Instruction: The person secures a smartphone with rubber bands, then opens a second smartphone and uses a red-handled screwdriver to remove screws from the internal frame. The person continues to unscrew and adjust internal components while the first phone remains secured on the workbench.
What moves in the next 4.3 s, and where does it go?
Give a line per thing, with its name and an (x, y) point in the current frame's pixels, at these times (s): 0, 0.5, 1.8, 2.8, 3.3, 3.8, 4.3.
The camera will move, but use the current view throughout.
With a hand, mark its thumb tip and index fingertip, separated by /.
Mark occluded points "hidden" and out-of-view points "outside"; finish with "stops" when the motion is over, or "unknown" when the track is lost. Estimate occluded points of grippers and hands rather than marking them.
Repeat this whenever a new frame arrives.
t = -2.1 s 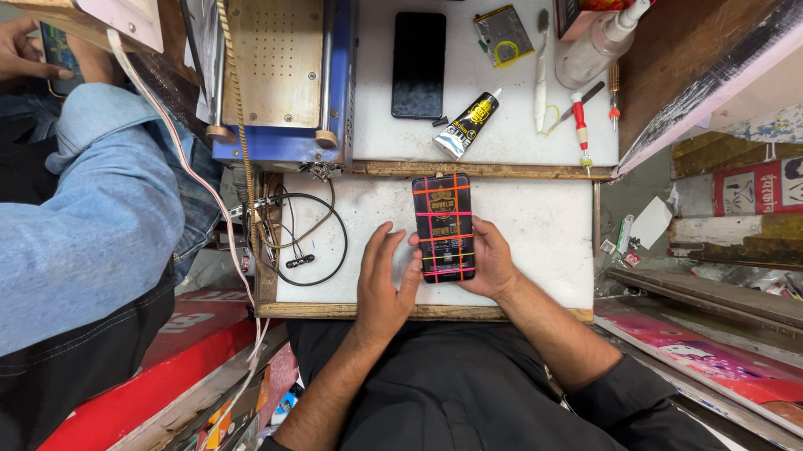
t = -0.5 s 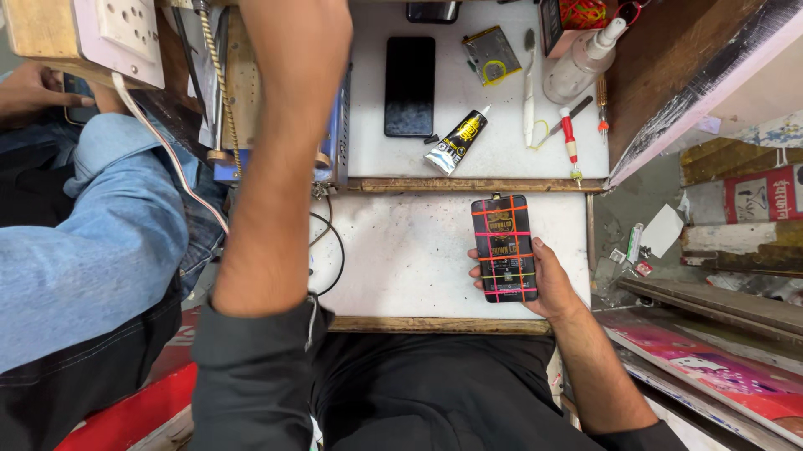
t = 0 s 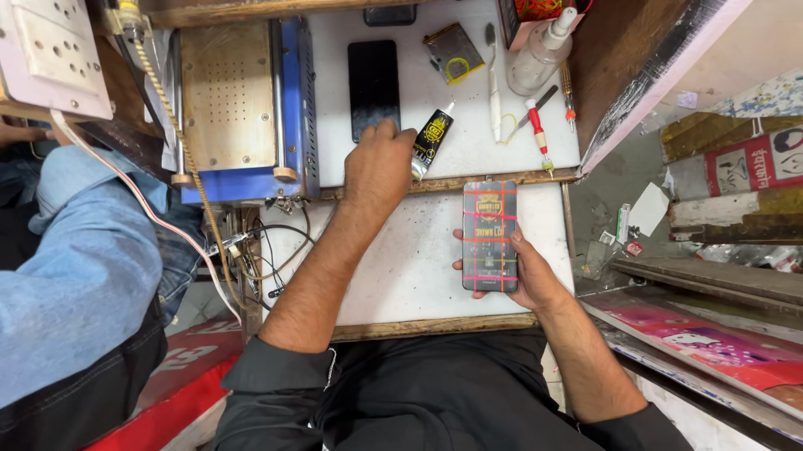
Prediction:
smartphone wrapped in rubber bands: (489, 236) (475, 167) (465, 185) stops
black and yellow glue tube: (430, 140) (430, 140) (429, 257) (426, 274) stops
small black glue cap: hidden hidden (376, 246) (397, 261) hidden hidden hidden
left hand: (399, 153)/(411, 138) (405, 164)/(396, 150) (370, 251)/(374, 243) (386, 254)/(391, 252) (387, 254)/(392, 254) (385, 259)/(379, 252) (387, 260)/(389, 253)
right hand: (516, 226)/(478, 212) (482, 182)/(484, 150) (418, 266)/(430, 253) (408, 287)/(406, 260) stops

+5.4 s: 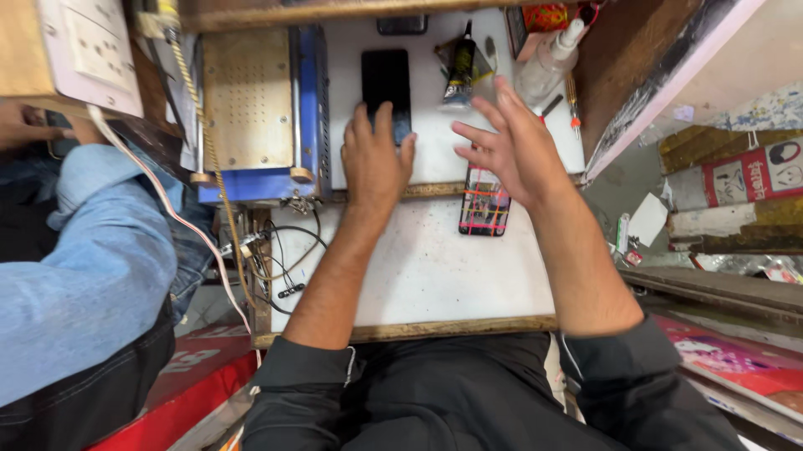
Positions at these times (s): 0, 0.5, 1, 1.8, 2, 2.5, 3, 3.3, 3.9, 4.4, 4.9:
smartphone wrapped in rubber bands: (487, 190) (499, 188) (416, 109) (406, 115) stops
black smartphone with white battery: (385, 95) (400, 130) (366, 260) (451, 275) (452, 275) (449, 271) (442, 276) (444, 270) (436, 278) stops
dark grey phone back cover: hidden hidden (406, 241) (394, 242) (398, 240) (372, 243) (383, 238) stops
red-handled screwdriver: (548, 145) (548, 145) (548, 145) (548, 145) (548, 145) (548, 145) (548, 145) (548, 145) (563, 163) (398, 301) (366, 271)
left hand: (413, 138)/(385, 103) (420, 168)/(389, 122) (354, 294)/(357, 262) (395, 273)/(380, 245) (393, 275)/(378, 237) (343, 252)/(360, 230) (421, 316)/(417, 276) (418, 306)/(422, 275) (396, 287)/(395, 273) (403, 305)/(401, 296) (381, 266)/(363, 253)
right hand: (509, 100)/(502, 87) (501, 206)/(542, 162) (427, 117)/(434, 89) (478, 249)/(470, 239) (480, 253)/(476, 233) (483, 270)/(475, 238) (484, 272)/(481, 245) (498, 259)/(496, 236) (575, 189)/(578, 182) (444, 299)/(437, 284) (412, 320)/(403, 296)

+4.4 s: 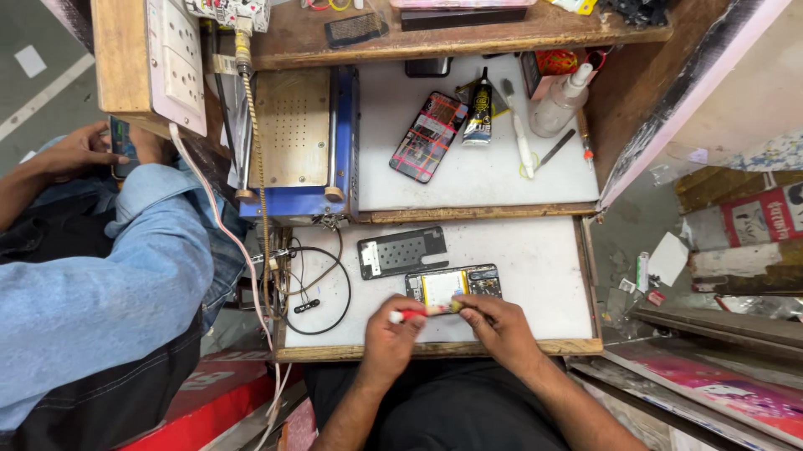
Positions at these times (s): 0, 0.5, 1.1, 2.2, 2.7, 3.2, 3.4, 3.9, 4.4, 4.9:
red-handled screwdriver: (420, 312) (392, 278) (405, 270) (413, 269) (405, 267) (404, 262) (405, 264) (400, 264) (365, 272) (361, 279)
left hand: (425, 316)/(423, 307) (405, 275)/(390, 260) (416, 268)/(408, 253) (415, 267)/(422, 250) (410, 269)/(410, 248) (409, 266)/(404, 245) (410, 264)/(394, 255) (411, 265)/(394, 255) (375, 268)/(355, 253) (370, 276)/(349, 260)
right hand: (465, 313)/(458, 299) (433, 331)/(425, 307) (438, 326)/(427, 305) (429, 293)/(424, 275) (422, 291)/(420, 274) (422, 292)/(421, 277) (422, 293)/(423, 277) (423, 293)/(422, 278) (423, 285)/(421, 272) (419, 279)/(414, 270)

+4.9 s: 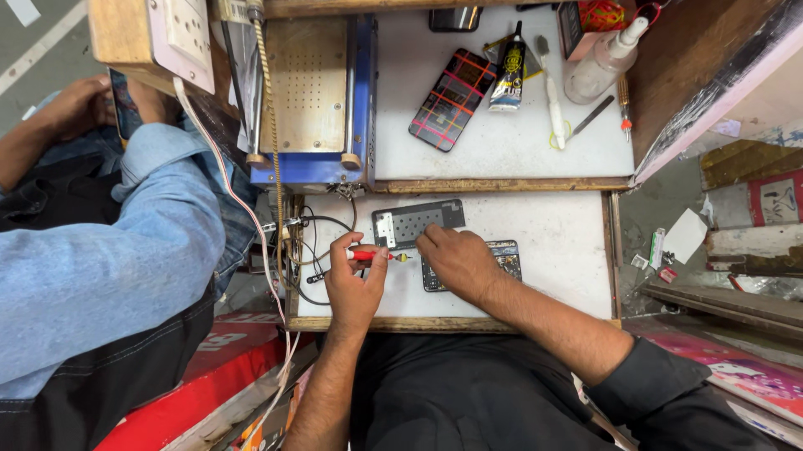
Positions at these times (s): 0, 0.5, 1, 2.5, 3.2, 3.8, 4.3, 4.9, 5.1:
red-handled screwdriver: (374, 256) (397, 249) (391, 239) (420, 231) (425, 240) (426, 244) (441, 247) (437, 248) (445, 247)
left hand: (383, 252)/(361, 235) (411, 249)/(385, 225) (395, 243)/(392, 216) (425, 237)/(417, 222) (437, 241)/(427, 223) (437, 243)/(429, 226) (446, 247)/(446, 215) (451, 248)/(430, 245) (449, 245)/(447, 228)
right hand: (433, 256)/(428, 247) (482, 251)/(484, 253) (472, 312)/(470, 308) (542, 234)/(531, 223) (537, 247)/(531, 239) stops

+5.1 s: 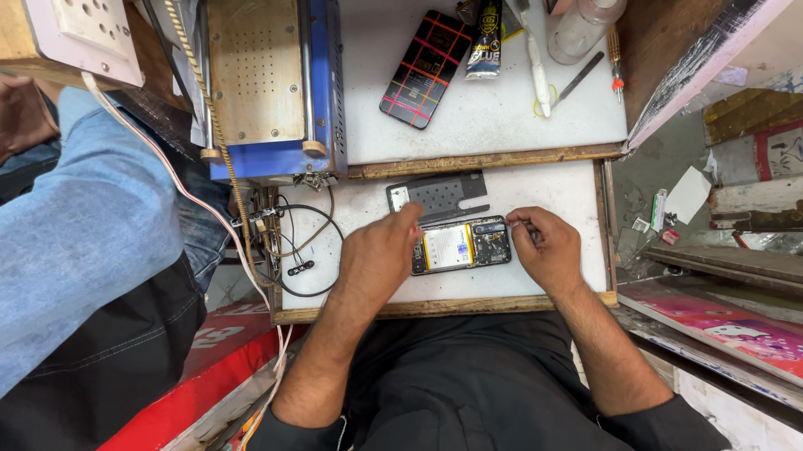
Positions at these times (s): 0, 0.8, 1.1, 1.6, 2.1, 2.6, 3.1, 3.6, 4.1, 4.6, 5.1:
red-handled screwdriver: (415, 233) (415, 230) (407, 221) (408, 220) (408, 220) (408, 223) (399, 226) (389, 226) (375, 252) (393, 253) (404, 247)
left hand: (420, 230)/(416, 213) (417, 226)/(419, 210) (417, 222)/(400, 211) (419, 225)/(399, 213) (415, 228)/(398, 214) (420, 228)/(403, 217) (411, 229)/(397, 207) (403, 225)/(381, 205) (391, 250)/(365, 225) (396, 256)/(394, 236) (410, 251)/(399, 230)
right hand: (517, 224)/(512, 216) (517, 225)/(512, 216) (516, 225)/(511, 217) (518, 225)/(512, 217) (518, 226)/(512, 217) (516, 228)/(512, 218) (520, 223)/(514, 213) (425, 230)/(426, 210) (445, 211)/(439, 201) (452, 300)/(440, 290) (451, 300)/(439, 291)

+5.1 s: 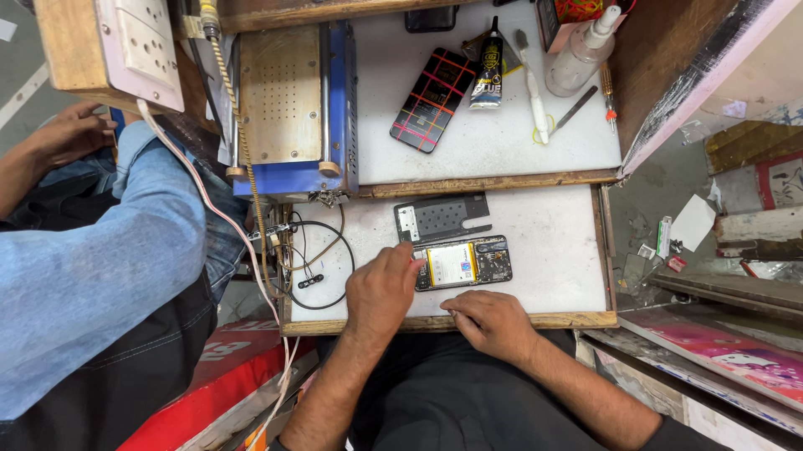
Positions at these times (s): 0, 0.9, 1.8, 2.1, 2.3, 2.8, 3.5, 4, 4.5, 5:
red-handled screwdriver: (413, 262) (411, 260) (410, 260) (405, 263) (412, 264) (404, 260) (396, 267) (385, 265) hidden hidden
left hand: (418, 265)/(409, 245) (409, 262)/(412, 243) (406, 264)/(411, 246) (405, 264)/(407, 251) (411, 271)/(415, 246) (413, 267)/(407, 242) (413, 267)/(393, 247) (399, 264)/(378, 245) (409, 272)/(415, 255) (415, 259)/(407, 255)
right hand: (457, 315)/(446, 306) (454, 314)/(443, 305) outside (427, 428)/(411, 423) (429, 434)/(412, 431) outside (439, 281)/(439, 260) (437, 232)/(428, 227) (459, 301)/(447, 294) (442, 292)/(433, 281)

